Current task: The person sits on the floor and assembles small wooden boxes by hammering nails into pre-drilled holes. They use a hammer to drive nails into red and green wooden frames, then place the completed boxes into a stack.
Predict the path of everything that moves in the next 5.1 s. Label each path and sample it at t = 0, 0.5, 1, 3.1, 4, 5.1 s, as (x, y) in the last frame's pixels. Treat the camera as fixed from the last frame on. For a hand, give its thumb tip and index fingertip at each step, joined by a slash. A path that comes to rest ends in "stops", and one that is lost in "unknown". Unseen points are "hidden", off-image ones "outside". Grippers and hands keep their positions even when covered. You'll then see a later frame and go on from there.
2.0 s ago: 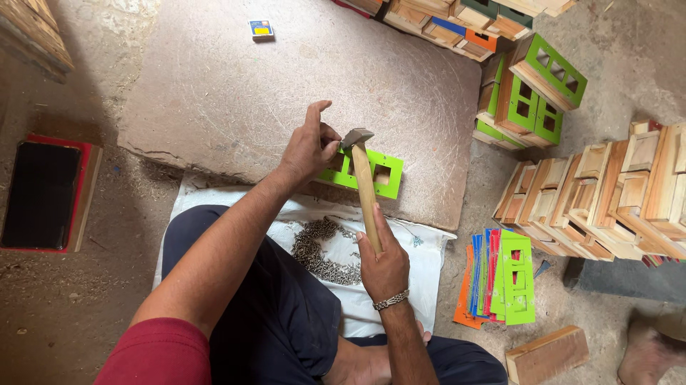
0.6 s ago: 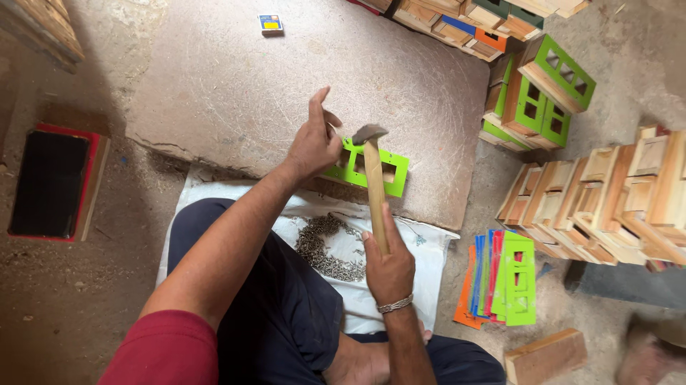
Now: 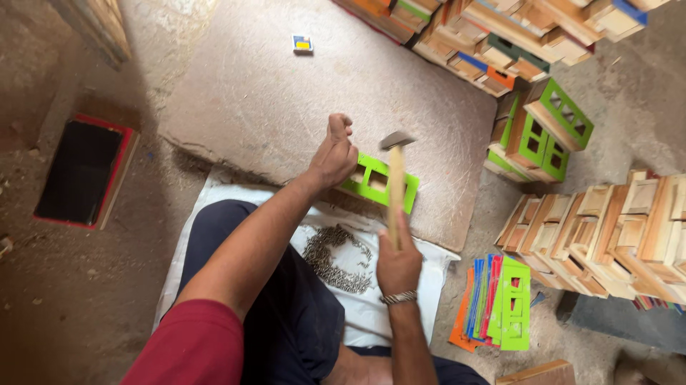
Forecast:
wooden-handled hammer: (397, 187) (404, 202) (434, 268) hidden (444, 243) (618, 259)
wooden box with green faceplate: (377, 182) (377, 184) (382, 184) hidden (572, 145) (572, 145)
open wooden box frame: hidden hidden hidden hidden (384, 166) (378, 148)
left hand: (349, 145)/(347, 124) (348, 144)/(344, 122) (375, 213)/(389, 173) outside (408, 176)/(403, 156) (376, 149)/(382, 138)
right hand: (382, 235)/(403, 213) (383, 246)/(409, 223) (421, 283)/(435, 265) (420, 274)/(432, 257) (431, 257)/(423, 244) (510, 276)/(526, 269)

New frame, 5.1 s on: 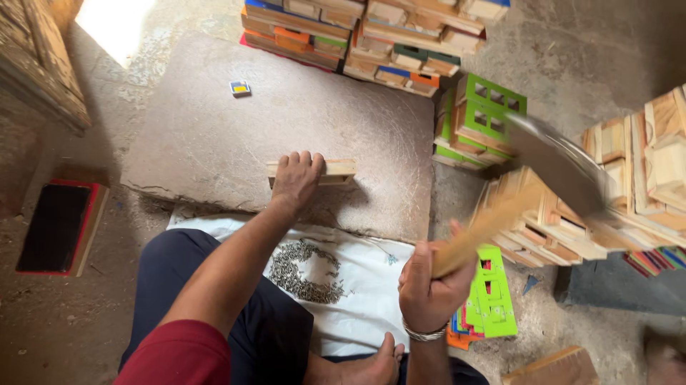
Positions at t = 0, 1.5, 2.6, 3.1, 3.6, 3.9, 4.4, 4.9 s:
wooden-handled hammer: (504, 214) (315, 210) (393, 260) stops
open wooden box frame: (312, 173) (324, 177) (325, 184) (323, 189) (322, 197) (318, 194) (322, 194) (326, 188)
green three-hole faceplate: (493, 289) (493, 289) (501, 297) (501, 291) (404, 228) (319, 189) (325, 192) (327, 186)
left hand: (311, 174)/(313, 164) (283, 187)/(285, 171) (301, 202)/(304, 197) (301, 205)/(305, 196) (297, 193)/(294, 186) (276, 181)/(276, 183) (289, 192)/(283, 185) (291, 207)/(294, 155)
right hand: (419, 254)/(433, 244) (308, 253)/(321, 245) (488, 318)/(507, 317) (491, 307)/(505, 302) (399, 255)/(402, 246) (333, 209)/(333, 195) (336, 218)/(369, 187) (351, 220)/(353, 162)

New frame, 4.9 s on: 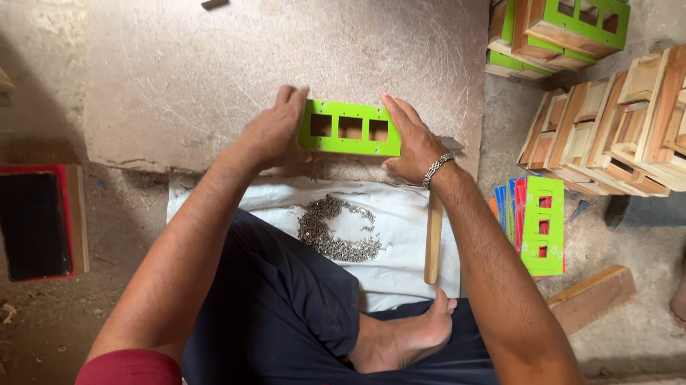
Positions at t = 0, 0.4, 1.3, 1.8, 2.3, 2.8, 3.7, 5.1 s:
wooden-handled hammer: (435, 212) (435, 212) (435, 212) (435, 212) (428, 214) (427, 214) (436, 217) (417, 172)
left hand: (306, 160)/(300, 86) (309, 161)/(304, 94) (318, 160)/(296, 132) (316, 254)/(322, 243) (325, 259)/(320, 254) (342, 203)/(347, 200) (375, 118)/(379, 118) (372, 122)/(368, 82)
right hand: (384, 168)/(384, 90) (394, 165)/(390, 91) (380, 180)/(437, 122) (407, 263)/(450, 240) (402, 252)/(424, 231) (399, 253)/(420, 233) (408, 252)/(419, 231) (404, 220)/(428, 185)

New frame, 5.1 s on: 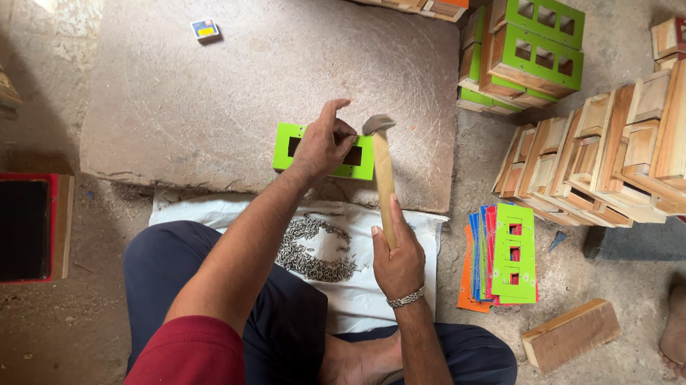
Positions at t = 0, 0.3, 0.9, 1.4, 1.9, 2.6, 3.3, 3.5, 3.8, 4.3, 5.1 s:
wooden-handled hammer: (384, 182) (381, 183) (398, 177) (371, 176) (384, 184) (403, 255) (397, 257) (397, 262) (398, 263) (397, 257) (399, 248)
open wooden box frame: (324, 155) (324, 155) (326, 157) (322, 153) (326, 155) (329, 159) (341, 156) stops
green three-hole faceplate: (324, 151) (324, 151) (326, 154) (322, 150) (326, 150) (329, 154) (340, 152) stops
left hand: (350, 138)/(346, 102) (349, 138)/(343, 101) (343, 135)/(337, 99) (336, 128)/(331, 99) (338, 130)/(336, 105) (285, 178)/(302, 104) (322, 202)/(324, 184) (302, 269)/(311, 257) (305, 266)/(306, 264) (309, 201)/(321, 200) (317, 123)/(323, 126)
right hand: (374, 228)/(396, 194) (375, 230)/(394, 195) (385, 226)/(413, 188) (364, 218)/(383, 186) (372, 232)/(395, 203) (388, 268)/(405, 240) (386, 266)/(402, 240) (385, 268)/(399, 240) (385, 267)/(400, 239) (385, 265)/(400, 236) (389, 261)/(406, 235)

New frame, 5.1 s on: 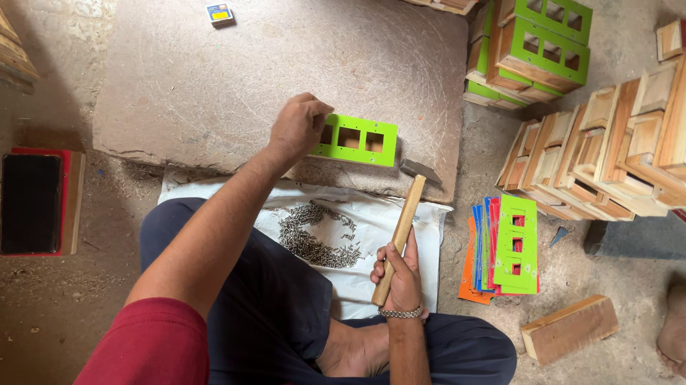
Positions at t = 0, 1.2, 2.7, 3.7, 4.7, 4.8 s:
wooden-handled hammer: (402, 230) (353, 158) (574, 204) (399, 198) (411, 226) (411, 225)
open wooden box frame: (349, 142) (349, 142) (351, 139) (344, 139) (343, 132) (354, 124)
left hand: (326, 109)/(331, 112) (325, 113)/(312, 74) (309, 106)/(299, 68) (324, 124)/(322, 87) (325, 160)/(333, 104) (338, 155)/(340, 105)
right hand: (391, 245)/(407, 222) (349, 202)/(366, 165) (452, 203)/(520, 188) (375, 240)/(406, 214) (386, 245)/(417, 228) (384, 245)/(417, 227)

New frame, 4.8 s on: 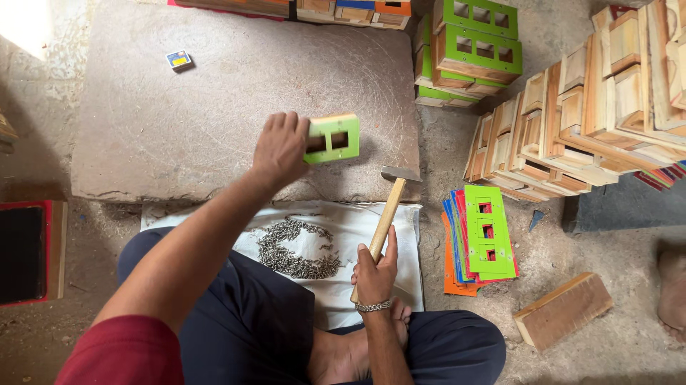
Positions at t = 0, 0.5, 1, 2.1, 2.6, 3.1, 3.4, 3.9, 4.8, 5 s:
wooden-handled hammer: (385, 225) (359, 191) (340, 187) (376, 230) (375, 233) (366, 222) (367, 229) stops
open wooden box frame: (316, 138) (324, 145) (323, 144) (311, 139) (305, 163) stops
green three-hole faceplate: (316, 142) (325, 157) (325, 155) (311, 136) (304, 160) stops
left hand: (307, 168)/(302, 122) (318, 160)/(309, 142) (316, 161)/(311, 145) (319, 165)/(319, 121) (303, 285)/(310, 263) (305, 287)/(305, 280) (307, 279)/(307, 278) (316, 263)/(316, 264) (328, 146)/(331, 142) (330, 147)/(332, 144)
right hand: (361, 247)/(391, 227) (349, 243)/(370, 212) (336, 234)/(350, 198) (355, 248)/(386, 226) (353, 252)/(385, 227) (349, 255)/(376, 229) (347, 259)/(377, 230) (348, 258)/(378, 229) stops

